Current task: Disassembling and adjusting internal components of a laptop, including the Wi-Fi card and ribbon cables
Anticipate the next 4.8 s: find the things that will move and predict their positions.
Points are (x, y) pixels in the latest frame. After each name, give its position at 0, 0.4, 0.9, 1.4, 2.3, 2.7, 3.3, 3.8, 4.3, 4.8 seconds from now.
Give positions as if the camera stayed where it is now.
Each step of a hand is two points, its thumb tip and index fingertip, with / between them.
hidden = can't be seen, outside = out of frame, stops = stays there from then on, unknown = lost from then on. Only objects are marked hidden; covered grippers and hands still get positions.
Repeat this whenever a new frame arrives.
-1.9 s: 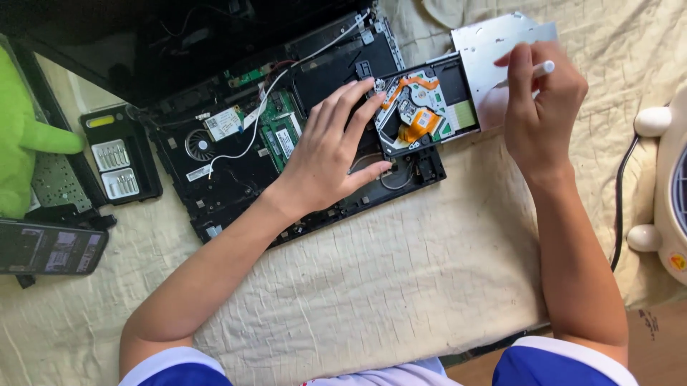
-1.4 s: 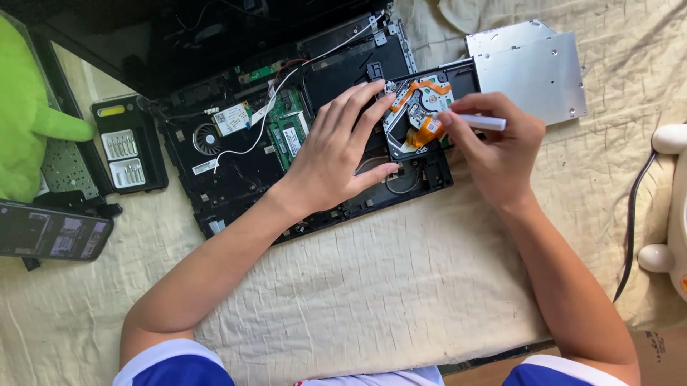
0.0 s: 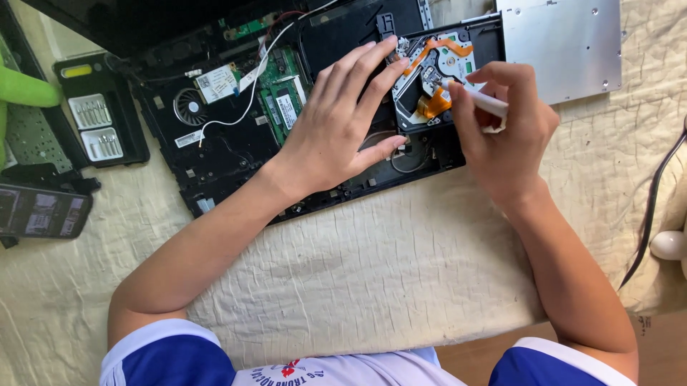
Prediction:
small white screwdriver: (479, 99) (476, 96) (491, 44) (469, 69) (464, 63) (458, 76) (455, 69) (461, 67) (466, 65) (462, 70)
right hand: (455, 82)/(476, 87) (459, 73)/(469, 70) (459, 50)/(473, 52) (440, 65)/(464, 66) (443, 66)/(445, 44) (440, 74)/(455, 57) (442, 72)/(445, 51) (450, 73)/(432, 50) (447, 68)/(440, 42) (447, 73)/(441, 61)

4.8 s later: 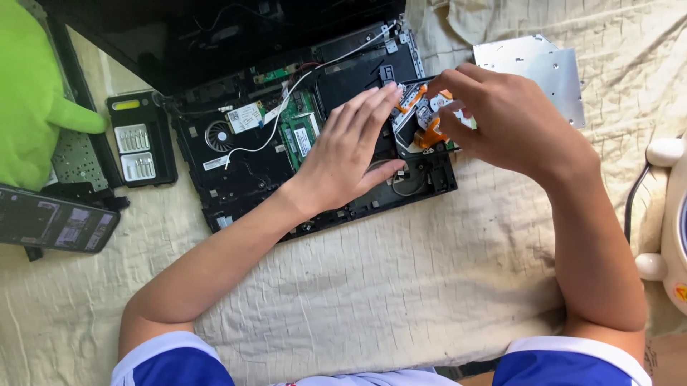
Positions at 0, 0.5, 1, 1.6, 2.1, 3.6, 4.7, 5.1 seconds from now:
small white screwdriver: (452, 107) (453, 108) (446, 104) (421, 116) (412, 115) (453, 82) hidden hidden
right hand: (440, 109)/(435, 100) (443, 114)/(430, 99) (431, 106)/(420, 93) (409, 118)/(398, 106) (401, 117)/(397, 99) (435, 82)/(450, 106) (416, 116)/(403, 118) (410, 112)/(397, 115)

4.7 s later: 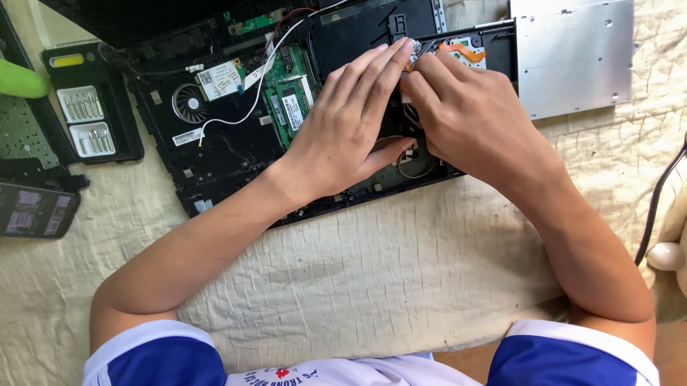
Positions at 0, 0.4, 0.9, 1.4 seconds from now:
right hand: (433, 83)/(418, 85) (426, 78)/(411, 81) (422, 71)/(410, 73) (440, 83)/(432, 82)

